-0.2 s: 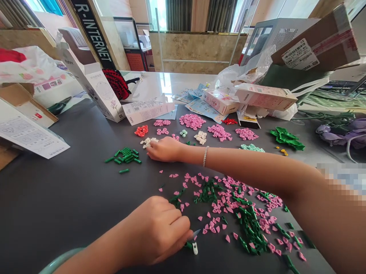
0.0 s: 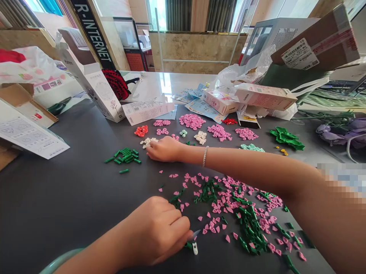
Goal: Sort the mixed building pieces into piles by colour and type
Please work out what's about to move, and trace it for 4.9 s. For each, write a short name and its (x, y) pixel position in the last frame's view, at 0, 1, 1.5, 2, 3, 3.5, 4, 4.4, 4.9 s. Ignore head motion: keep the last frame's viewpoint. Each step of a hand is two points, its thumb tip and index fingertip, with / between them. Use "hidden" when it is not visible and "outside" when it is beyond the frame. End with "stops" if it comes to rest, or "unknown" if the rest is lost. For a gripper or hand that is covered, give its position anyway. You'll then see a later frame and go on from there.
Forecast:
left hand: (191, 230)/(174, 242) (190, 228)/(174, 242) (190, 230)/(174, 241) (190, 231)/(173, 243) (156, 174)/(153, 165) (148, 164)/(146, 160) (161, 171)/(155, 165) (160, 170)/(156, 164) (162, 172)/(157, 168)
right hand: (147, 153)/(153, 152) (157, 156)/(156, 149) (164, 159)/(155, 153) (159, 156)/(154, 156) (181, 158)/(174, 164) (186, 196)/(184, 195) (223, 179)/(214, 176) (210, 185)/(207, 193) (209, 189)/(214, 202)

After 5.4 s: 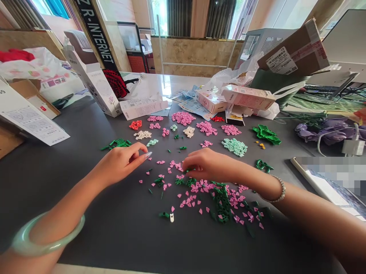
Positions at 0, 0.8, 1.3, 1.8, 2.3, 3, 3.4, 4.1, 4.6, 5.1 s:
handful of small dark green connector pieces: (188, 170) (193, 162) (200, 164) (192, 175) (204, 159) (208, 155) (191, 168) (220, 153) (287, 226) hidden
right hand: (189, 174)/(188, 177) (194, 166)/(193, 166) (199, 161)/(199, 162) (190, 181)/(186, 182) (191, 172)/(195, 170) (201, 153)/(202, 155) (194, 167)/(192, 170) (220, 157)/(219, 158) (277, 211)/(283, 227) (234, 220)/(234, 216)

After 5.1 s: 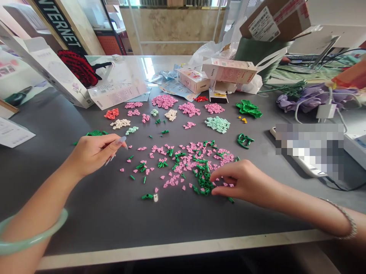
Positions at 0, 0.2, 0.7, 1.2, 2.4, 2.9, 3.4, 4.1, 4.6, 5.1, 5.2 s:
handful of small dark green connector pieces: hidden hidden hidden (227, 149) hidden hidden hidden hidden (212, 152) (232, 132) (233, 133)
right hand: (213, 191)/(214, 188) (214, 191)/(214, 188) (214, 191)/(215, 186) (225, 146)/(224, 151) (213, 167)/(206, 175) (209, 173)/(202, 176) (211, 173)/(210, 176) (208, 173)/(212, 177) (207, 157)/(213, 164) (224, 128)/(230, 136) (225, 129)/(230, 135)

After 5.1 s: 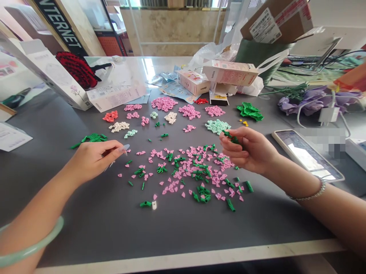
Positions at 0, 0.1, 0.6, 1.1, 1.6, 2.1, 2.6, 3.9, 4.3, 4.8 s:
handful of small dark green connector pieces: (233, 139) (234, 139) (224, 157) (235, 141) (245, 127) hidden hidden hidden hidden hidden
left hand: (123, 148)/(122, 155) (122, 148)/(121, 155) (121, 148)/(121, 154) (123, 148)/(122, 156) (124, 147)/(122, 156) (123, 148)/(119, 155) (124, 146)/(121, 156) (124, 146)/(125, 144) (129, 151)/(133, 142) (127, 150)/(132, 143)
right hand: (225, 134)/(231, 142) (226, 134)/(231, 142) (205, 168)/(211, 173) unknown

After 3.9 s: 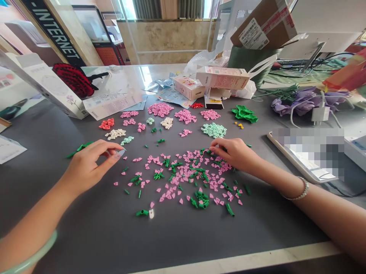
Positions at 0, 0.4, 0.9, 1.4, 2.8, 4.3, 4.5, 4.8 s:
left hand: (120, 154)/(121, 152) (125, 159)/(129, 149) (123, 158)/(128, 150) (122, 158)/(127, 150) (118, 157)/(123, 150) (120, 160)/(127, 153) stops
right hand: (212, 147)/(212, 152) (209, 149)/(210, 150) (208, 155)/(206, 156) (212, 147)/(208, 151) (200, 147)/(200, 150) (245, 117)/(247, 129) unknown

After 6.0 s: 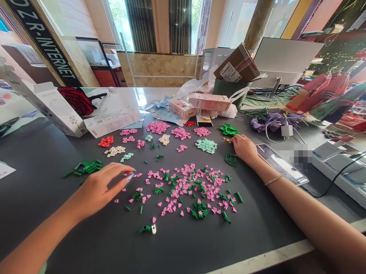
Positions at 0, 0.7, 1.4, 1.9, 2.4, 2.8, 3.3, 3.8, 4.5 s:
right hand: (233, 139)/(233, 142) (235, 138)/(232, 142) (236, 153)/(234, 156) (239, 156)/(240, 158) (221, 175)/(221, 180) (220, 178)/(221, 184) (204, 170)/(202, 172) (204, 167)/(200, 172) (198, 171)/(193, 175)

